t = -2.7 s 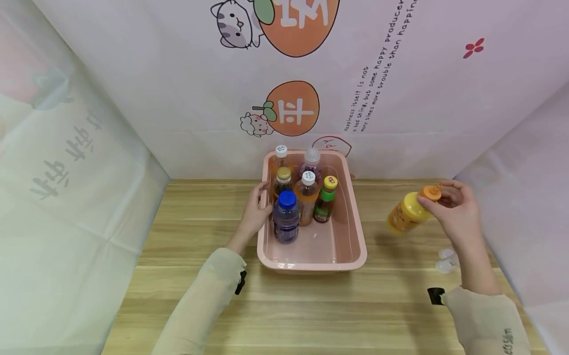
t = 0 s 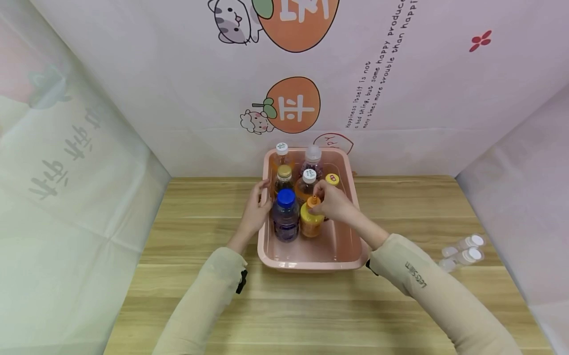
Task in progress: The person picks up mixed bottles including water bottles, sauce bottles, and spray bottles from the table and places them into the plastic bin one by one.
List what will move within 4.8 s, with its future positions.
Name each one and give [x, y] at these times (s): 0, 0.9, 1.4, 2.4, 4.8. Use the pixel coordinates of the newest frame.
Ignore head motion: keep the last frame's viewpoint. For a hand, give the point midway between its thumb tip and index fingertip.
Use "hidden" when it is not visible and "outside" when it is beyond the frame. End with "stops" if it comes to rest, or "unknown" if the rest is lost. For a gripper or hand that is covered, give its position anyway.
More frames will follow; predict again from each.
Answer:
right hand: [318, 205] [315, 215] [315, 214] [361, 179] [473, 237]

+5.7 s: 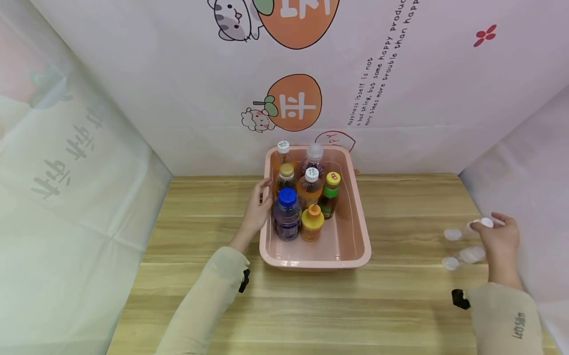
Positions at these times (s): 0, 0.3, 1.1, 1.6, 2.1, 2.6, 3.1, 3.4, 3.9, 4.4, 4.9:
small clear bottle with white cap: [469, 230] [469, 211] [432, 174] [376, 173] [345, 189] [333, 203] [331, 206] [331, 210] [329, 215] [328, 219] [327, 220]
right hand: [487, 216] [492, 199] [458, 154] [397, 148] [354, 168] [335, 189] [334, 196] [336, 201] [334, 203] [329, 213] [331, 213]

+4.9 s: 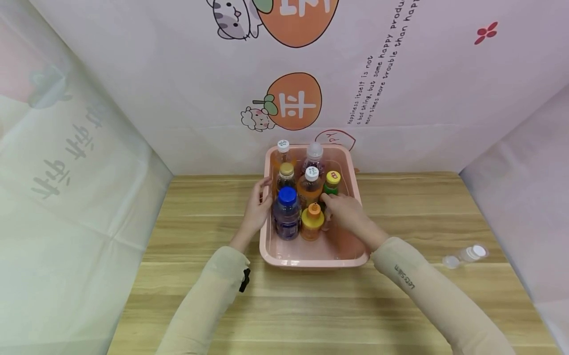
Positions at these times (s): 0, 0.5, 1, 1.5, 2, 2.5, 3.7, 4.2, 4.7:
right hand: [332, 213] [331, 214] [339, 199] [371, 187] [415, 180] [464, 192] unknown

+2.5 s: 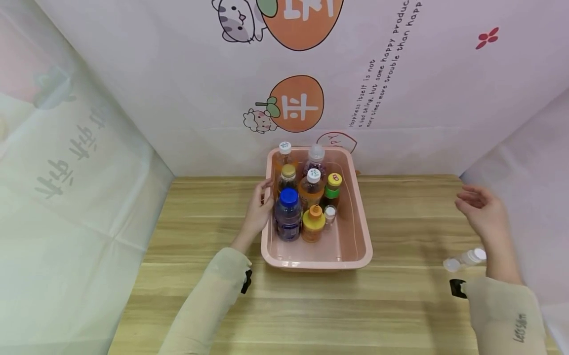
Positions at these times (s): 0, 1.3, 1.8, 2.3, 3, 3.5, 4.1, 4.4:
small clear bottle with white cap: [465, 260] hidden hidden hidden [448, 222] [436, 205] [390, 203] [374, 204]

